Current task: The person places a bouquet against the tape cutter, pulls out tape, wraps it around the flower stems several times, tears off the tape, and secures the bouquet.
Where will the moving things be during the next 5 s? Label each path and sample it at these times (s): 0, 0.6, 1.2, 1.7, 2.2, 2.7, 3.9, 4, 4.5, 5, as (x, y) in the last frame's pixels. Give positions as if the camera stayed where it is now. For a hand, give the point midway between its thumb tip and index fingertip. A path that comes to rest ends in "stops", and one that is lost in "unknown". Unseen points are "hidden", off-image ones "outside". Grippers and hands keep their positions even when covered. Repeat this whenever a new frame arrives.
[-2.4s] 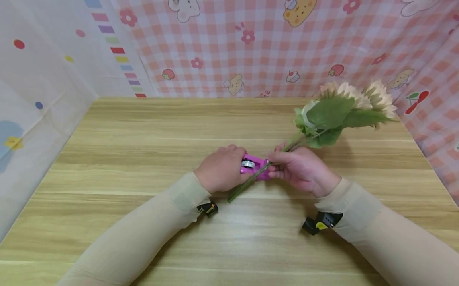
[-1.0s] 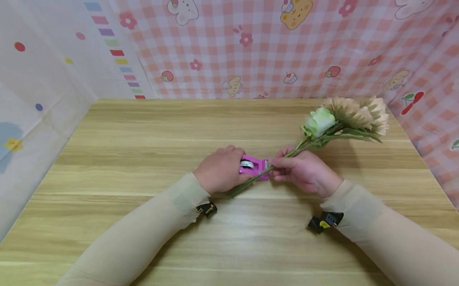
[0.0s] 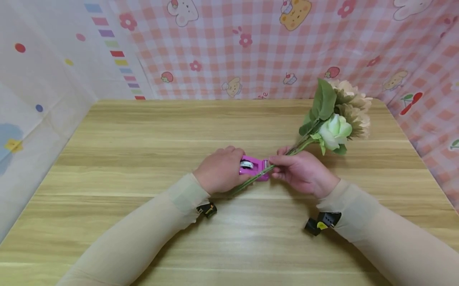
artificial flower bouquet: (323, 129) (331, 131) (329, 134) (331, 130) (323, 127) (329, 127) (337, 132) (337, 132) (334, 134) (329, 132)

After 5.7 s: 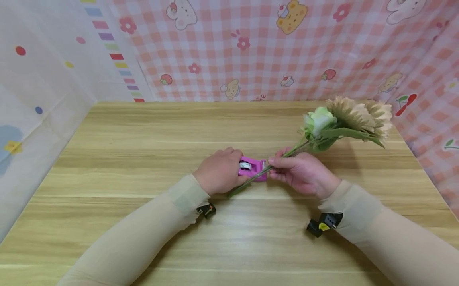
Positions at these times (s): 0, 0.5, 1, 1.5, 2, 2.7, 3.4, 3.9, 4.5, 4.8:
artificial flower bouquet: (326, 133) (322, 130) (325, 133) (326, 131) (315, 125) (320, 123) (321, 130) (328, 125) (330, 123) (335, 122)
right hand: (270, 160) (270, 159) (269, 158) (270, 160) (269, 158) (268, 157) (267, 160) (267, 154) (274, 153) (281, 151)

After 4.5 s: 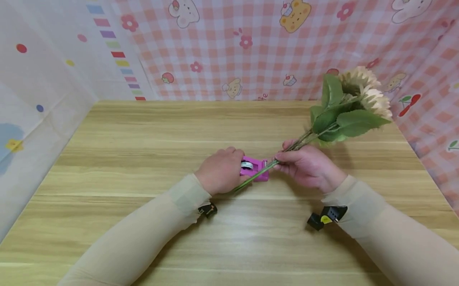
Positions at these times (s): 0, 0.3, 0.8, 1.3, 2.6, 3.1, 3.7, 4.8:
artificial flower bouquet: (334, 123) (338, 122) (334, 124) (321, 130) (290, 128) (290, 129) (294, 128) (303, 116)
right hand: (276, 153) (284, 151) (287, 149) (285, 152) (270, 164) (269, 166) (273, 166) (283, 145)

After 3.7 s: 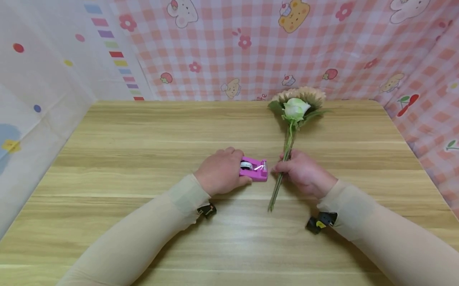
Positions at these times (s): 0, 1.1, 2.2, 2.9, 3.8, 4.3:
artificial flower bouquet: (293, 128) (302, 116) (295, 123) (288, 127) stops
right hand: (272, 166) (282, 145) (276, 158) (274, 163) (277, 169) (278, 165)

